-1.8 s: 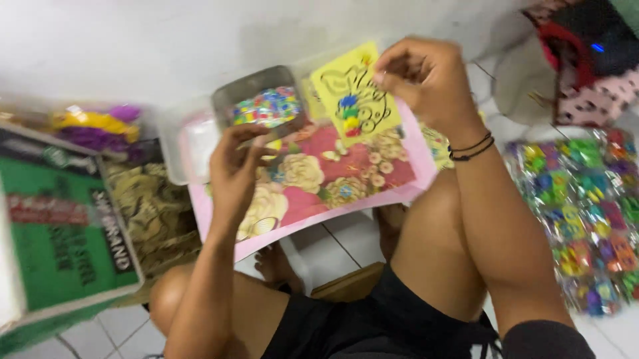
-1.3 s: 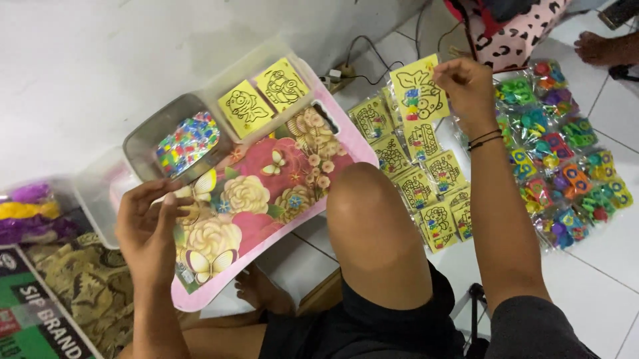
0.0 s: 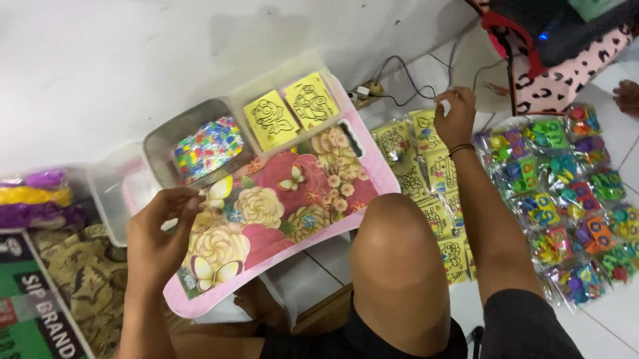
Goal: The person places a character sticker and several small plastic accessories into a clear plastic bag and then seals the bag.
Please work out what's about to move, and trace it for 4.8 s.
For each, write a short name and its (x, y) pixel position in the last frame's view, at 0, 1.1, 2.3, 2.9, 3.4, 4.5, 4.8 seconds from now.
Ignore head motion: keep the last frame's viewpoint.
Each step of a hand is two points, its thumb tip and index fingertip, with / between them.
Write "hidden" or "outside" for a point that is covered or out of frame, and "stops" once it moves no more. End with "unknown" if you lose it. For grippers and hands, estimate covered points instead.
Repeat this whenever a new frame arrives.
clear plastic bag: hidden (144, 192) (105, 201) (130, 217) (180, 218) (186, 204) (180, 208)
left hand: (195, 202)/(195, 193) (161, 257)/(156, 249) (115, 258)/(132, 242) (115, 218)/(142, 221) (172, 240)/(179, 237) (185, 223)/(179, 220) (178, 223)/(178, 221)
right hand: (439, 105)/(437, 103) (157, 189)/(150, 177) (97, 191)/(100, 185) (178, 210)/(185, 213) (183, 222)/(154, 138) (190, 190)/(187, 180) (188, 206)/(188, 201)

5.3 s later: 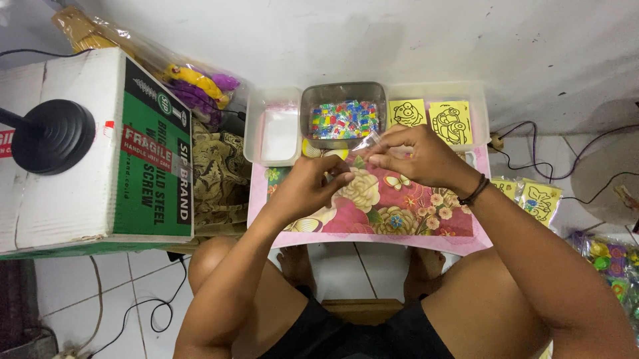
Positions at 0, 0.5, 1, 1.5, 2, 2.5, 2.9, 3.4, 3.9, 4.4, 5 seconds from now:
clear plastic bag: (357, 160) (356, 163) (362, 171) (360, 155) (354, 146) (337, 137) (336, 136) (338, 133) (342, 137) (349, 149) (351, 152)
yellow fish sticker card: (407, 118) (407, 118) (407, 118) (407, 118) (407, 118) (407, 119) (405, 117) (414, 105) (411, 109) (388, 139) (384, 137)
left hand: (348, 180)/(348, 176) (348, 176)/(338, 172) (355, 195)/(351, 161) (338, 174)/(344, 153) (334, 170)/(331, 147) (323, 168)/(319, 144) (321, 166)/(315, 143) (326, 169)/(320, 145) (335, 175)/(331, 154) (339, 181)/(339, 157) (341, 181)/(339, 158)
right hand: (374, 161)/(371, 164) (375, 172)/(363, 173) (377, 170)/(371, 184) (405, 114)/(386, 134) (420, 133)/(422, 124) (423, 125)/(432, 117) (417, 124)/(424, 120) (431, 102)/(426, 93) (436, 97)/(433, 80) (409, 122)/(408, 98) (405, 123)/(408, 104)

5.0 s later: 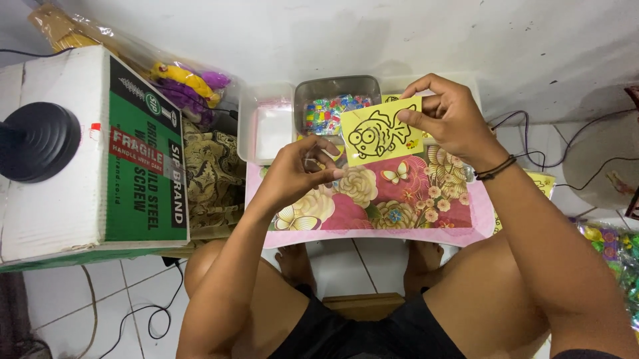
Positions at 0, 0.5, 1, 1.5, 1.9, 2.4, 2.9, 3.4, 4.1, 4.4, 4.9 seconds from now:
clear plastic bag: (347, 148) (349, 151) (370, 159) (373, 147) (372, 144) (367, 155) (369, 162) (345, 132) (300, 105) (290, 104) (289, 102)
yellow fish sticker card: (382, 131) (383, 132) (371, 151) (368, 144) (358, 147) (352, 161) (349, 168) (313, 138) (247, 115) (224, 109) (211, 102)
left hand: (339, 177)/(336, 154) (339, 174)/(336, 154) (353, 176)/(356, 170) (356, 164)/(359, 146) (357, 172)/(358, 155) (353, 171)/(357, 153) (352, 171)/(347, 143) (318, 142)/(321, 125) (271, 119)/(269, 98) (261, 117)/(259, 98) (260, 113)/(261, 95)
right hand: (401, 117)/(404, 97) (402, 116)/(402, 97) (375, 130)/(380, 103) (382, 130)/(382, 108) (386, 117)/(385, 112) (383, 139)/(379, 126) (384, 148)/(384, 141) (383, 112)/(387, 114) (377, 107)/(373, 103) (362, 112)/(354, 116) (367, 123)/(364, 114)

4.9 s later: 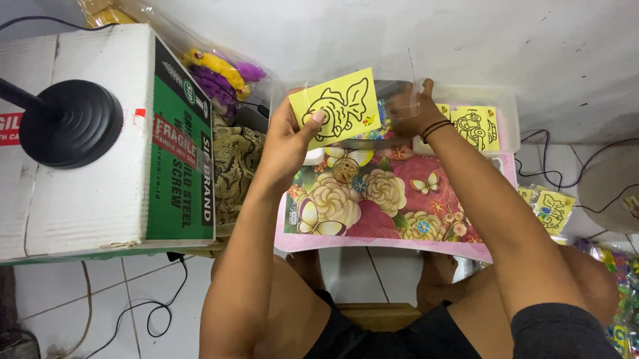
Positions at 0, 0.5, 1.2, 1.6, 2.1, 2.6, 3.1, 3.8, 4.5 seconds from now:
clear plastic bag: (349, 104) (360, 112) (419, 160) (419, 156) (422, 167) (420, 172) (420, 171) (365, 120) (370, 123)
yellow fish sticker card: (336, 108) (347, 117) (398, 161) (399, 157) (410, 169) (408, 173) (409, 173) (353, 124) (358, 128)
strip of small colorful plastic accessories: hidden (443, 96) (458, 144) (447, 139) (422, 152) (409, 157) (399, 153) (330, 107) (338, 108)
left hand: (317, 113)/(318, 93) (331, 121)/(330, 100) (380, 160)/(381, 141) (375, 163)/(376, 146) (393, 170)/(389, 152) (394, 171)/(390, 155) (390, 164)/(396, 154) (323, 119)/(331, 113) (328, 119)/(338, 111)
right hand: (401, 128)/(399, 119) (430, 106)/(428, 99) (468, 147)/(470, 126) (451, 138)/(468, 121) (425, 157)/(432, 156) (429, 158)/(425, 150) (426, 155)/(422, 152) (410, 130)/(404, 144) (371, 178)/(358, 175)

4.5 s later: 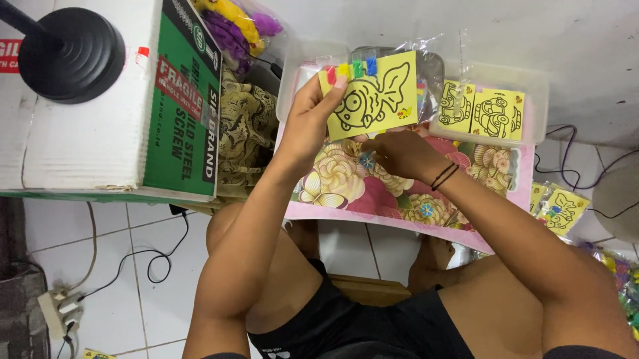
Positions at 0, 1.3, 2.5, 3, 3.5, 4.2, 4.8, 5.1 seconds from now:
clear plastic bag: (384, 92) (371, 80) (417, 126) (417, 123) (416, 122) (441, 103) (416, 155) (415, 143)
yellow fish sticker card: (370, 96) (356, 83) (404, 127) (403, 125) (403, 124) (434, 105) (415, 158) (415, 143)
strip of small colorful plastic accessories: (351, 71) (334, 59) (386, 105) (385, 105) (382, 104) (409, 101) (394, 170) (393, 153)
left hand: (340, 81)/(352, 75) (325, 70)/(338, 70) (391, 144)/(382, 117) (388, 142)/(380, 115) (392, 140)/(382, 116) (392, 137)/(374, 100) (386, 123)/(376, 111) (393, 120)/(402, 107)
right hand: (379, 156)/(365, 152) (441, 89)/(447, 85) (446, 138)/(450, 125) (457, 130)/(445, 132) (529, 87)/(456, 107) (486, 104)/(526, 42) (439, 139)/(477, 66) (435, 138)/(437, 111)

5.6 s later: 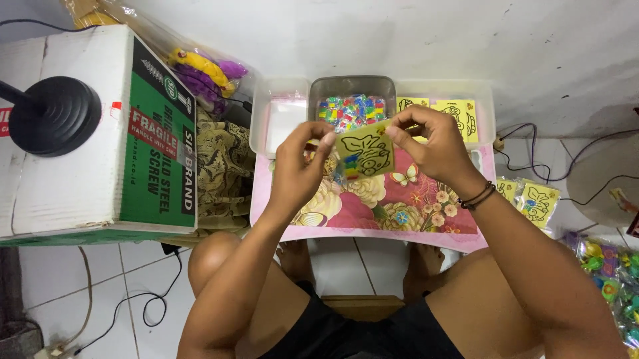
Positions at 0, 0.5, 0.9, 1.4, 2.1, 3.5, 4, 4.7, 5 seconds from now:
clear plastic bag: (363, 153) (370, 148) (415, 134) (592, 171) (530, 215) hidden (505, 193) stops
yellow fish sticker card: (364, 152) (371, 147) (417, 133) (592, 171) (530, 215) hidden (505, 193) stops
strip of small colorful plastic accessories: (350, 168) (356, 167) (400, 152) (566, 176) (508, 226) hidden (483, 199) (483, 199) hidden
clear plastic bag: hidden hidden hidden hidden hidden (287, 120) (287, 120) (279, 114) (315, 112)
left hand: (335, 136)/(335, 135) (334, 137)/(322, 127) (346, 146)/(344, 129) (365, 154)/(369, 140) (361, 156)/(359, 153) (327, 184)/(321, 180) (320, 185)/(308, 183) (310, 161)/(309, 166) (292, 122)/(294, 131)
right hand: (390, 131)/(390, 130) (393, 136)/(398, 103) (433, 121)/(430, 104) (623, 177)/(635, 157) (533, 228)/(539, 218) (382, 100)/(380, 91) (295, 127)/(294, 120) (289, 105)/(290, 105) (342, 111)/(350, 107)

